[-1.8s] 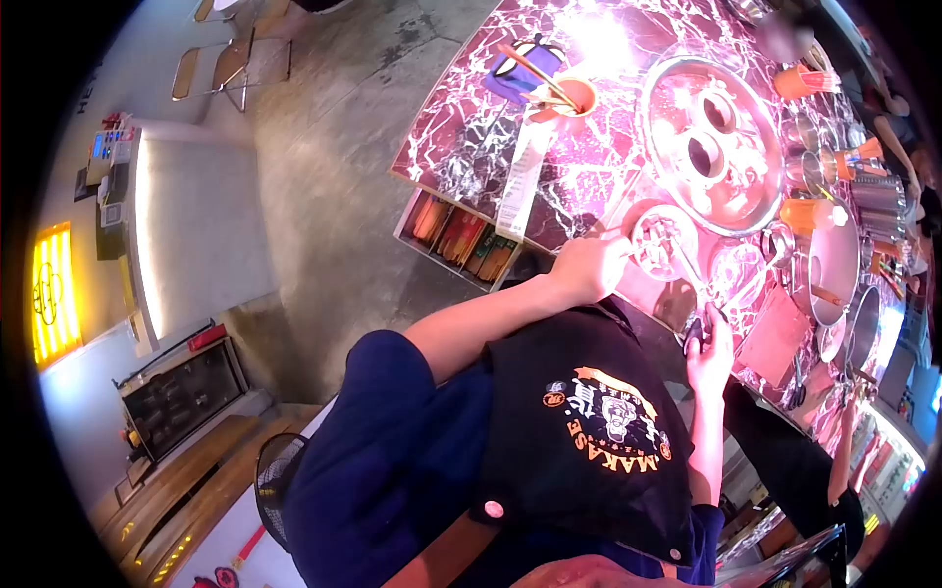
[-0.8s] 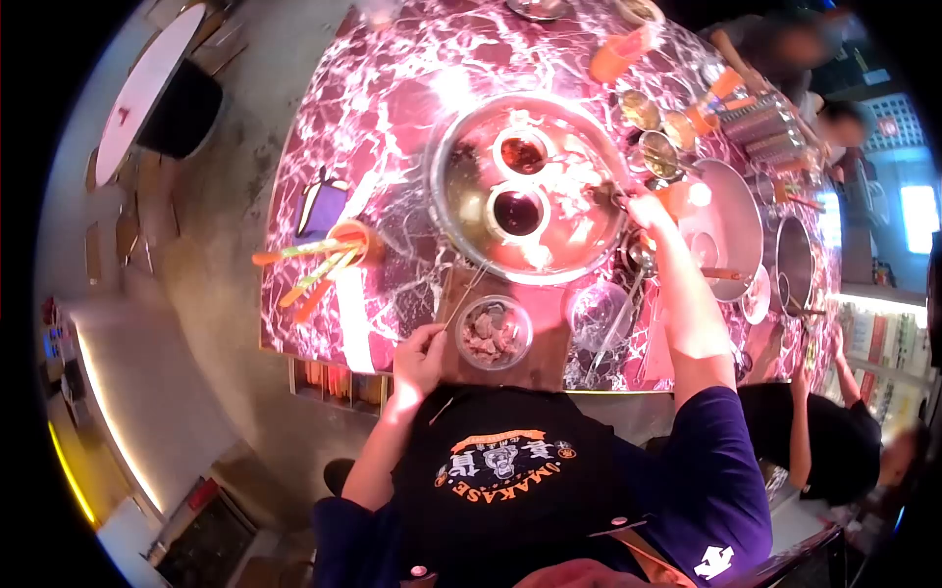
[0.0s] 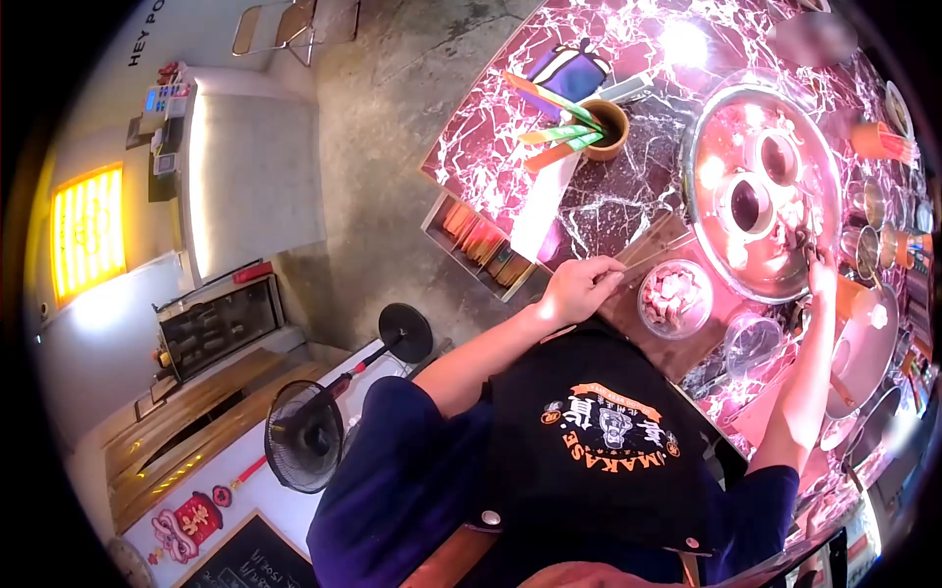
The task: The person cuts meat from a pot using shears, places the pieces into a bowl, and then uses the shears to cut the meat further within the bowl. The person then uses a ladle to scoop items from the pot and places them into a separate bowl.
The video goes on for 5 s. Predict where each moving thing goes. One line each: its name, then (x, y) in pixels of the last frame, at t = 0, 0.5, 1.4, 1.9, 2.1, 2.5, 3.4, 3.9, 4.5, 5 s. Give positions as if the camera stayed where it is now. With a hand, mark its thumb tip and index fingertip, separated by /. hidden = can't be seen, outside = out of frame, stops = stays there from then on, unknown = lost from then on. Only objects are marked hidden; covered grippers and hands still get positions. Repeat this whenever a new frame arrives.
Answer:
black-handled kitchen shears: (807, 245) (807, 266) (829, 255) (824, 239) (823, 237) (821, 238) (821, 230) (820, 224) (817, 215) (822, 322)
thin metal meat fork: (655, 253) (674, 238) (807, 188) (798, 187) (799, 186) (800, 184) (799, 176) (800, 175) (802, 170) (797, 209)
left hand: (617, 277)/(621, 271) (647, 256)/(648, 250) (801, 175)/(799, 176) (794, 177)/(792, 180) (793, 176)/(791, 180) (792, 178)/(790, 181) (790, 169)/(788, 172) (790, 170)/(788, 174) (795, 165)/(795, 167) (771, 203)/(776, 206)
right hand: (809, 251)/(815, 244) (810, 280)/(825, 265) (818, 286)/(831, 270) (815, 260)/(832, 253) (816, 257)/(832, 252) (816, 269)/(826, 255) (813, 248)/(827, 238) (814, 247)/(826, 233) (811, 234)/(823, 220) (802, 362)/(830, 338)

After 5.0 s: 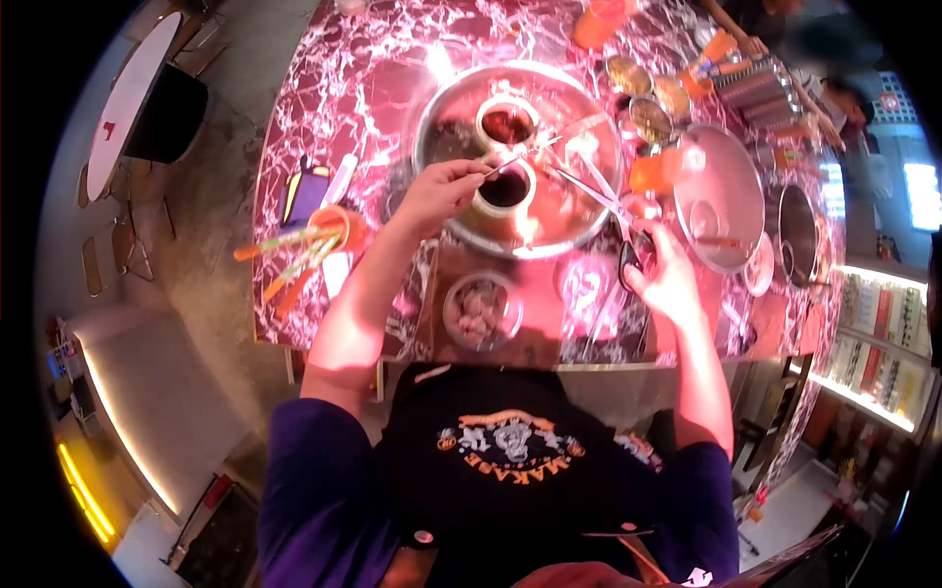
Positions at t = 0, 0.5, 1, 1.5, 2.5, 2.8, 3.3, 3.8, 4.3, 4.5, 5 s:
black-handled kitchen shears: (620, 220) (548, 358) (552, 373) (542, 360) (529, 341) (552, 342) (609, 181) (600, 161) (598, 158) (591, 148) (588, 143)
thin metal meat fork: (512, 159) (450, 329) (435, 327) (431, 336) (435, 338) (406, 329) (468, 189) (550, 116) (529, 102) stops
strip of cooked meat: (578, 128) (496, 285) (485, 316) (468, 331) hidden hidden hidden hidden hidden hidden hidden
left hand: (481, 177)/(492, 174) (426, 345)/(437, 342) (416, 348)/(423, 342) (411, 356)/(415, 347) (413, 356)/(418, 347) (379, 349)/(383, 337) (436, 211)/(440, 202) (535, 102)/(531, 102) (516, 108)/(519, 107) stops
right hand: (628, 269)/(640, 226) (577, 396)/(567, 369) (577, 412)/(573, 383) (575, 397)/(565, 368) (559, 374)/(553, 343) (583, 373)/(569, 352) (615, 203)/(621, 187) (605, 184)/(607, 173) (601, 184)/(614, 170) (594, 169)/(606, 156) (590, 166)/(601, 149)

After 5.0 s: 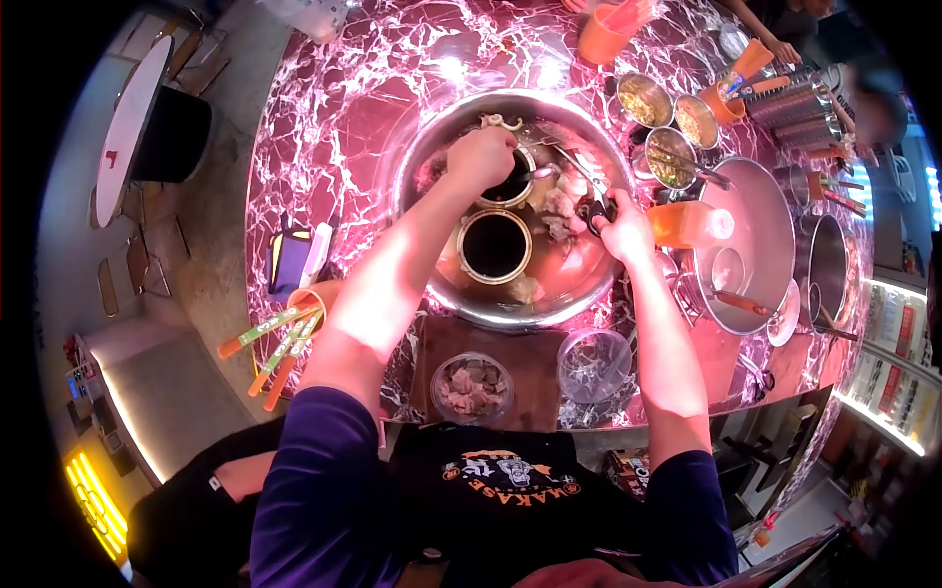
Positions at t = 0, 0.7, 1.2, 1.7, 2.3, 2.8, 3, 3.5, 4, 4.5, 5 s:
black-handled kitchen shears: (595, 191) (596, 178) (596, 179) (601, 185) (589, 182) (581, 171) (597, 189) (580, 372) (529, 467) (525, 460) (521, 460)
thin metal meat fork: (527, 143) (529, 142) (529, 145) (531, 140) (517, 139) (530, 140) (525, 133) (470, 329) (420, 417) (403, 427) (399, 432)
strip of cooked meat: hidden hidden hidden hidden hidden (562, 130) (562, 111) (517, 290) (470, 420) (442, 431) (433, 433)
left hand: (507, 148)/(513, 146) (512, 152)/(515, 148) (514, 154)/(517, 150) (512, 151)/(514, 145) (499, 149)/(504, 143) (506, 154)/(509, 149) (508, 147)/(516, 142) (439, 345)/(453, 335) (401, 429)/(407, 416) (384, 437)/(396, 427) (386, 441)/(391, 434)
right hand: (595, 220)/(611, 197) (596, 218)/(618, 186) (599, 215)/(611, 188) (606, 223)/(620, 193) (596, 220)/(612, 186) (591, 203)/(595, 173) (607, 225)/(611, 197) (594, 426)/(607, 379) (548, 510)/(557, 473) (551, 495)/(543, 468) (551, 497)/(545, 468)

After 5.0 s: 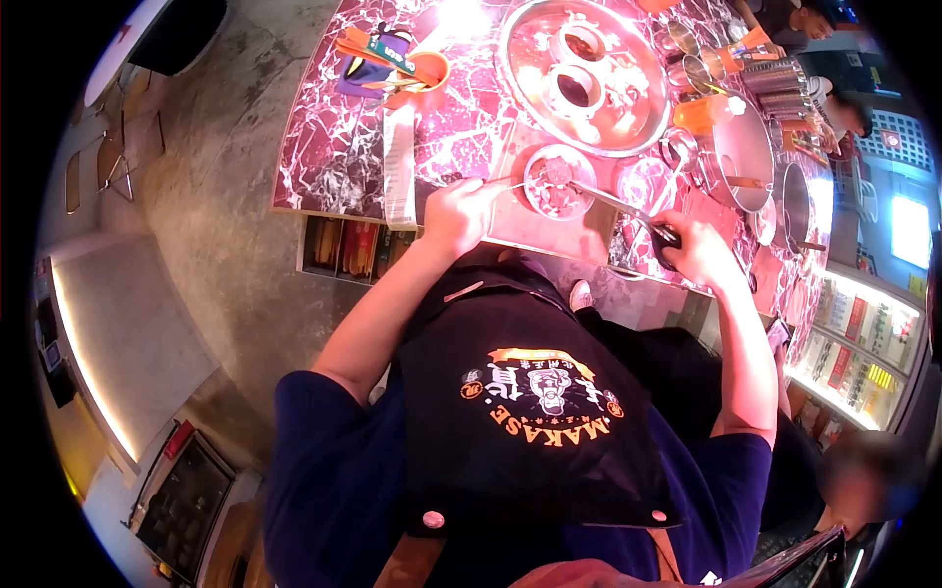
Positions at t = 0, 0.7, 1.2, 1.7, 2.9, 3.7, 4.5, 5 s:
black-handled kitchen shears: (637, 215) (643, 211) (611, 201) (620, 207) (628, 237) (677, 135) (670, 98) (689, 109)
thin metal meat fork: (512, 185) (517, 188) (515, 184) (492, 190) (478, 178) (493, 163) (614, 57) (632, 62)
pale chunk of cooked meat: hidden hidden hidden hidden hidden hidden (634, 75) (654, 62)
left hand: (486, 204)/(502, 187) (488, 205)/(503, 188) (489, 202)/(503, 184) (473, 211)/(477, 205) (469, 209)/(474, 208) (477, 182)/(480, 177) (622, 75)/(617, 78) (634, 69)/(633, 71)
right hand: (668, 251)/(659, 222) (671, 248)/(662, 215) (637, 231)/(626, 206) (647, 233)/(631, 213) (647, 270)/(642, 248) (684, 173)/(692, 156) (677, 118)/(677, 109) (691, 130)/(693, 119)

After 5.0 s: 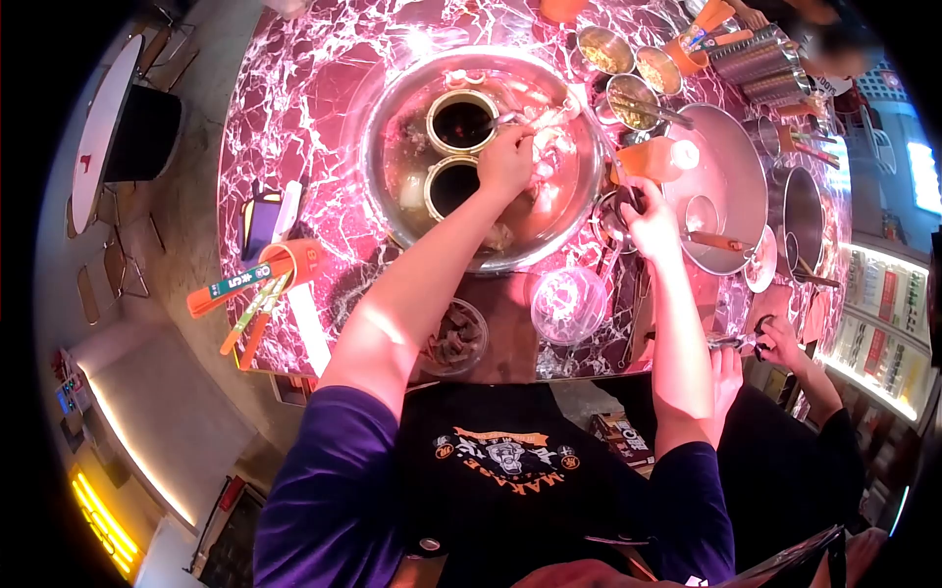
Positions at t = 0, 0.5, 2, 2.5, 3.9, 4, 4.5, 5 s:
black-handled kitchen shears: (618, 171) (610, 181) (503, 363) (516, 396) (486, 380) (499, 391) (503, 410) (498, 417)
thin metal meat fork: (525, 126) (562, 101) (360, 393) (372, 399) (381, 380) (380, 378) (385, 376) (385, 385)
pale chunk of cooked meat: (556, 116) (605, 76) (399, 405) (413, 401) (419, 383) stops
left hand: (527, 139)/(531, 138) (535, 118)/(542, 113) (358, 404)/(363, 379) (368, 415)/(376, 401) (372, 394)/(382, 382) (369, 392)/(377, 381) (372, 388)/(377, 374) (369, 394)/(375, 383)
right hand: (621, 206)/(628, 182) (604, 218)/(628, 192) (516, 403)/(529, 369) (523, 430)/(538, 401) (501, 411)/(502, 387) (517, 424)/(516, 399) (530, 450)/(528, 421) (523, 454)/(521, 420)

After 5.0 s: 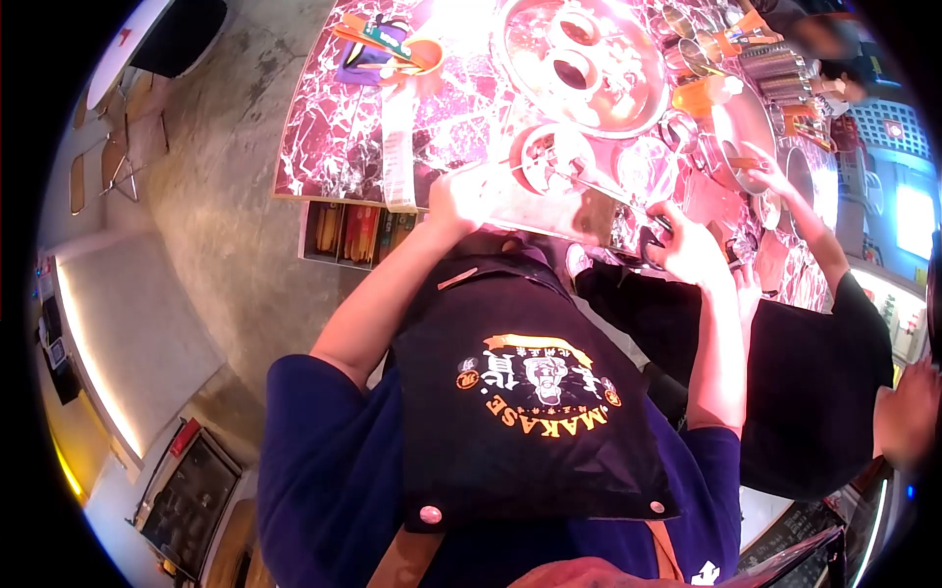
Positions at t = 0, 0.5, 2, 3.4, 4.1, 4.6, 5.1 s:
black-handled kitchen shears: (633, 206) (636, 198) (620, 168) (583, 202) (664, 147) (667, 107) (668, 99)
thin metal meat fork: (517, 169) (518, 169) (475, 170) (462, 166) (487, 150) (507, 128) (521, 128)
left hand: (493, 179)/(502, 169) (490, 185)/(502, 169) (456, 195)/(462, 191) (462, 196)/(464, 192) (469, 173)/(469, 175) (496, 162)/(498, 165) (514, 154)/(515, 159)
right hand: (655, 245)/(653, 209) (662, 240)/(662, 207) (660, 203)/(646, 173) (586, 210)/(599, 191) (660, 159)/(663, 147) (674, 120)/(675, 110) (669, 105)/(670, 97)

